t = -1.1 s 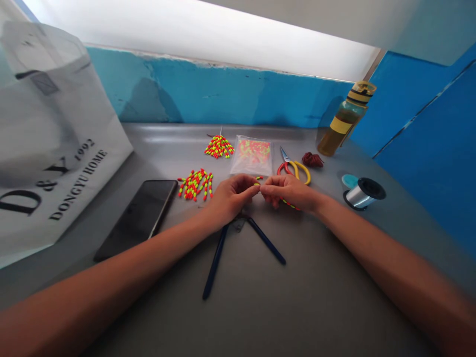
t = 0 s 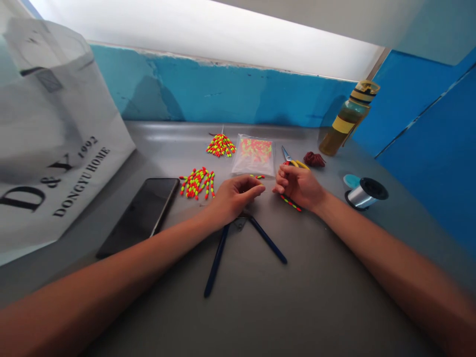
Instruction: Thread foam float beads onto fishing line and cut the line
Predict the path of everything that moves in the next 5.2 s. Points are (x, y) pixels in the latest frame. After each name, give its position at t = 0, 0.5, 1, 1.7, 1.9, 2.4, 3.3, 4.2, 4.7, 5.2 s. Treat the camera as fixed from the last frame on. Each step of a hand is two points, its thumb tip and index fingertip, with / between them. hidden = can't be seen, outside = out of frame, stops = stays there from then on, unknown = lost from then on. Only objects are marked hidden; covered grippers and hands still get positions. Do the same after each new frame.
left hand: (266, 190)/(262, 193) (266, 189)/(263, 192) (266, 187)/(261, 191) (258, 178)/(254, 179) (257, 178)/(253, 171) (256, 181)/(257, 179) (254, 177)/(252, 180) (265, 188)/(265, 182) (248, 175)/(248, 175) (268, 190)/(266, 188)
right hand: (279, 168)/(286, 176) (276, 170)/(285, 181) (275, 170)/(287, 181) (275, 171)/(283, 181) (274, 170)/(277, 179) (273, 169)/(270, 179) (272, 174)/(271, 185) (263, 187)/(265, 189) (268, 183)/(260, 180) (263, 188)/(268, 186)

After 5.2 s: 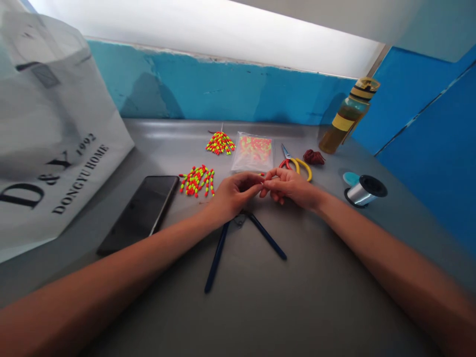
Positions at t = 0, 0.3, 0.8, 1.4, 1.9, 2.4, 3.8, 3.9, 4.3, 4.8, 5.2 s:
short string of red and yellow float beads: hidden hidden hidden hidden hidden hidden (283, 194) (283, 196) (285, 201) stops
left hand: (268, 187)/(266, 186) (267, 187)/(267, 180) (267, 187)/(267, 187) (263, 185)/(263, 188) (263, 183)/(261, 183) (265, 184)/(261, 184) (262, 179)/(257, 181) (263, 179)/(259, 182) (264, 182)/(261, 185) stops
right hand: (263, 185)/(267, 183) (263, 185)/(266, 185) (263, 185)/(266, 182) (262, 186)/(255, 181) (264, 183)/(264, 188) (272, 176)/(270, 180) (274, 169)/(279, 186) (275, 165)/(277, 183) (263, 185)/(270, 192) (265, 183)/(262, 181) (273, 168)/(271, 173)

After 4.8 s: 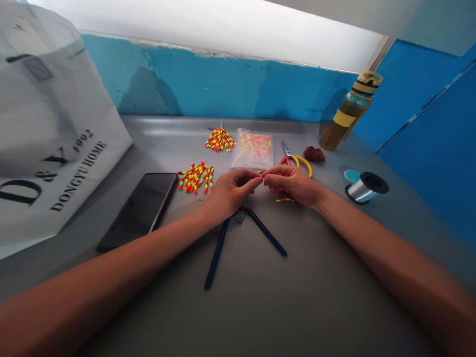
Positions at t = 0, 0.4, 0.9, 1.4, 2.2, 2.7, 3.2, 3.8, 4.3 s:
left hand: (265, 181)/(263, 183) (264, 181)/(263, 182) (263, 178)/(260, 180) (262, 176)/(259, 177) (259, 174)/(254, 176) (252, 172)/(247, 159) (268, 190)/(268, 172) (269, 188)/(269, 178) (248, 168)/(247, 172)
right hand: (266, 180)/(262, 178) (273, 164)/(271, 170) (271, 166)/(276, 173) (269, 175)/(274, 178) (268, 175)/(274, 178) (269, 174)/(267, 177) (268, 177)/(263, 179) (266, 182)/(260, 181) (267, 174)/(260, 180)

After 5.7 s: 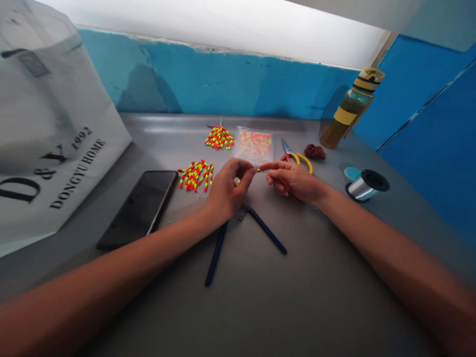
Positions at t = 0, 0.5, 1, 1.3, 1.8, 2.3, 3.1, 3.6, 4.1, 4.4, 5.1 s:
left hand: (254, 171)/(253, 173) (265, 183)/(267, 179) (264, 181)/(264, 184) (261, 178)/(262, 175) (263, 180)/(265, 179) (263, 179)/(264, 177) (252, 169)/(252, 168) (261, 178)/(261, 178) (262, 179)/(262, 179) (261, 179)/(261, 179) (257, 175)/(257, 175)
right hand: (270, 176)/(261, 171) (265, 178)/(257, 174) (262, 177)/(258, 180) (263, 177)/(267, 184) (268, 173)/(268, 180) (286, 161)/(289, 165) (271, 178)/(277, 186) (266, 170)/(263, 178) (277, 166)/(277, 170) (283, 160)/(281, 164) (281, 162)/(286, 168)

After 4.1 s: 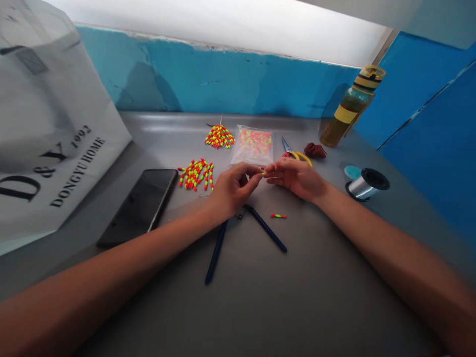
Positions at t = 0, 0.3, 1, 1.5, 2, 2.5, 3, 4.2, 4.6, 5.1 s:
left hand: (262, 177)/(262, 178) (261, 177)/(261, 177) (257, 173)/(257, 174) (257, 174)/(256, 175) (253, 177)/(256, 167) (261, 174)/(261, 183) (272, 188)/(268, 192) (258, 169)/(255, 174) (264, 177)/(262, 179) (245, 161)/(242, 166)
right hand: (277, 164)/(277, 168) (283, 158)/(281, 163) (281, 160)/(286, 167) (280, 160)/(285, 167) (277, 161)/(277, 168) (272, 164)/(270, 173) (258, 172)/(258, 178) (256, 182)/(252, 184) (260, 171)/(254, 175) (263, 171)/(260, 182)

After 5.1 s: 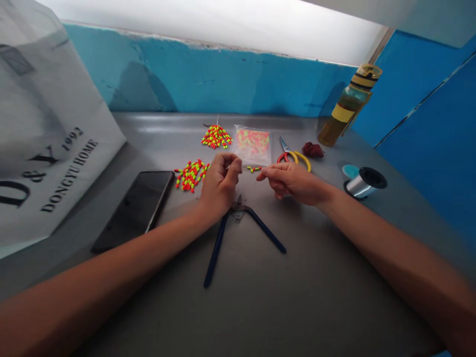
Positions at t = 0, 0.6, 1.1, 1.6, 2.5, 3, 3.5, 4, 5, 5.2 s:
red and yellow float beads on fishing line: (253, 170) (262, 170) (258, 173) (260, 170) stops
short string of red and yellow float beads: hidden hidden hidden hidden hidden hidden hidden hidden (283, 201) (289, 216)
left hand: (242, 162)/(239, 167) (265, 181)/(262, 173) (261, 179)/(255, 165) (265, 183)/(259, 185) (260, 180)/(259, 169) (262, 180)/(264, 178) (262, 179)/(262, 180) (263, 179)/(261, 179) (259, 174)/(257, 175) (260, 176)/(258, 176)
right hand: (261, 171)/(258, 183) (266, 171)/(266, 177) (260, 179)/(254, 173) (264, 186)/(255, 162) (260, 184)/(257, 181) (262, 181)/(262, 182) (264, 181)/(265, 182) (277, 168)/(275, 167) (263, 172)/(269, 185) (261, 168)/(263, 179)

